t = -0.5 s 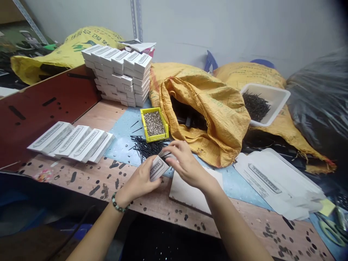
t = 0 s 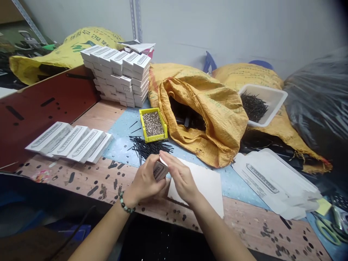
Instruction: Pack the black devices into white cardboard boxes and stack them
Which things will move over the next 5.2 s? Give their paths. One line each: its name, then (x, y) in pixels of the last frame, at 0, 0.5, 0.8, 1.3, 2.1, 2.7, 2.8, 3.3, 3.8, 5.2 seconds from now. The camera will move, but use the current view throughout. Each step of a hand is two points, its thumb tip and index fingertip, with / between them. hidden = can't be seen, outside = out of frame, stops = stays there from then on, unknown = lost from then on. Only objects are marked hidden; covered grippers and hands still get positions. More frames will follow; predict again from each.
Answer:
white cardboard box: (160, 170) (144, 158) (98, 139) (98, 147) stops
black oblong device: hidden hidden hidden (187, 121) (185, 167) (202, 163) (203, 164) (208, 166) (205, 157) (218, 167)
left hand: (163, 176)/(162, 158) (151, 163)/(145, 145) (103, 139)/(101, 130) (147, 129)/(149, 127) (171, 149)/(168, 147) (181, 159)/(177, 159) (183, 159)/(179, 160) (185, 163)/(183, 166) (160, 128)/(162, 125) (178, 163)/(175, 160)
right hand: (165, 167)/(157, 157) (149, 167)/(149, 146) (189, 128)/(188, 125) (183, 121)/(187, 116) (188, 172)/(182, 159) (210, 155)/(215, 156) (212, 156)/(216, 159) (214, 158)/(219, 160) (198, 160)/(201, 158) (215, 158)/(215, 158)

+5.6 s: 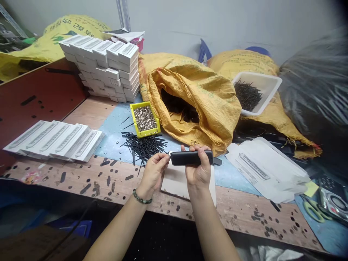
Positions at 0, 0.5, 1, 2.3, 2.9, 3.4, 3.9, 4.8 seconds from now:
white cardboard box: (261, 166) (261, 166) (266, 163) (183, 191) (182, 162) (156, 161) (156, 154) (142, 155)
black oblong device: (191, 157) (191, 165) (180, 140) stops
left hand: (170, 157)/(168, 158) (160, 152)/(159, 147) (167, 158)/(166, 151) (194, 187)/(189, 168) (182, 169)/(182, 153) (167, 169)/(158, 148) (161, 159)/(158, 147) (147, 163)/(149, 148)
right hand: (200, 149)/(203, 152) (183, 165)/(187, 163) (250, 169)/(262, 163) (189, 158)/(179, 151) (183, 167)/(179, 159) (189, 158)/(186, 148) unknown

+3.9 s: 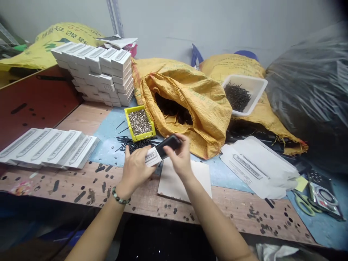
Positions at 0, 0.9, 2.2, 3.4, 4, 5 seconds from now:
white cardboard box: (151, 157) (140, 159) (80, 146) (78, 147) stops
white cardboard box: (254, 166) (254, 166) (255, 162) (188, 164) (186, 163) (175, 159)
left hand: (156, 162)/(153, 150) (142, 166)/(144, 151) (91, 138)/(85, 134) (182, 175)/(182, 149) (184, 173)/(183, 158) (181, 164)/(178, 153)

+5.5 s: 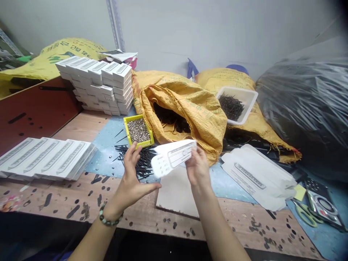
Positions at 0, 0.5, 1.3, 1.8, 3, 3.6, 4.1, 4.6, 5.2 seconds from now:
white cardboard box: (174, 156) (137, 164) (123, 161) (128, 163) (146, 174) (155, 178) (146, 174) (22, 145) (17, 153)
thin black stick: hidden hidden hidden (156, 155) (160, 167) (160, 167) hidden hidden hidden
left hand: (166, 184)/(145, 149) (138, 172)/(135, 157) (125, 169)/(121, 159) (123, 171)/(125, 158) (143, 183)/(150, 161) (161, 183)/(157, 161) (153, 180)/(149, 163) (39, 144)/(24, 131) (145, 131)/(145, 131)
right hand: (184, 152)/(185, 150) (170, 145)/(171, 139) (155, 157)/(154, 159) (158, 156)/(157, 159) (171, 168)/(167, 172) (160, 165)/(154, 155) (152, 173)/(147, 168) (179, 144)/(176, 140) (178, 125)/(177, 124)

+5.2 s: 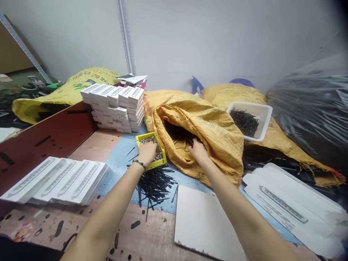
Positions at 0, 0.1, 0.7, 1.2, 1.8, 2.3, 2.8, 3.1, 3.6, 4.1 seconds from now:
black oblong device: (191, 141) (195, 146) (219, 198) (192, 196) (213, 198) (215, 202) (236, 213) (222, 180) (250, 206) (250, 206)
black oblong device: hidden hidden (186, 150) (186, 150) (186, 150) (186, 150) (186, 150) (186, 150) (185, 144) (206, 157)
left hand: (157, 149)/(157, 150) (156, 148)/(156, 150) (184, 193)/(180, 192) (180, 196)/(176, 195) (188, 201)/(185, 201) (191, 203)/(189, 205) (173, 191)/(171, 181) (159, 151)/(161, 149) (154, 147)/(158, 147) (156, 145)/(157, 144)
right hand: (190, 144)/(190, 142) (198, 150)/(198, 144) (228, 191)/(225, 189) (194, 207)/(197, 196) (226, 190)/(226, 186) (222, 196)/(228, 197) (221, 213)/(229, 214) (210, 185)/(215, 184) (184, 138)/(184, 139) (202, 152)/(203, 147)

